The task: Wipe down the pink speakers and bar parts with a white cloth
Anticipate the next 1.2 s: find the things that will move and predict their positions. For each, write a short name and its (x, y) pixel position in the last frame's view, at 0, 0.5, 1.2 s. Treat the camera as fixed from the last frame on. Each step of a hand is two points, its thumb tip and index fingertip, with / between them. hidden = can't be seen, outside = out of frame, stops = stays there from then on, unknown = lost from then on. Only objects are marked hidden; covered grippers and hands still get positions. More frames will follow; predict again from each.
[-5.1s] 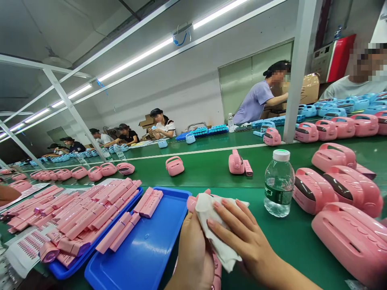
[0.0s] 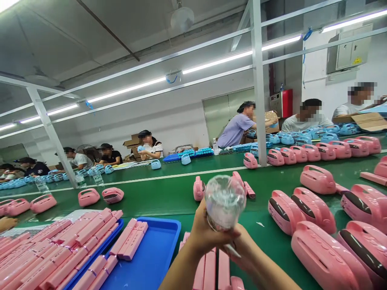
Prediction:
white cloth: (232, 249) (218, 240) (220, 240)
clear water bottle with green label: (224, 203) (200, 182) (204, 181)
left hand: (238, 234)/(224, 205) (216, 197)/(210, 191) (220, 194)/(216, 188)
right hand: (215, 212)/(211, 219) (215, 217)/(209, 216) (217, 215)/(209, 212)

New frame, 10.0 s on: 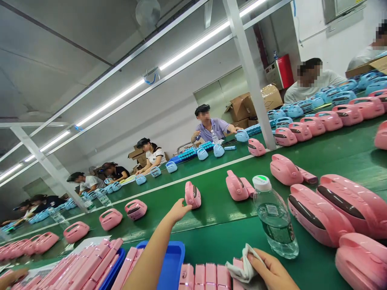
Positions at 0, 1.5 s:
white cloth: (244, 267) (248, 275)
left hand: (191, 205)/(190, 205) (148, 276)/(145, 270)
right hand: (245, 252)/(246, 269) (245, 258)/(244, 261)

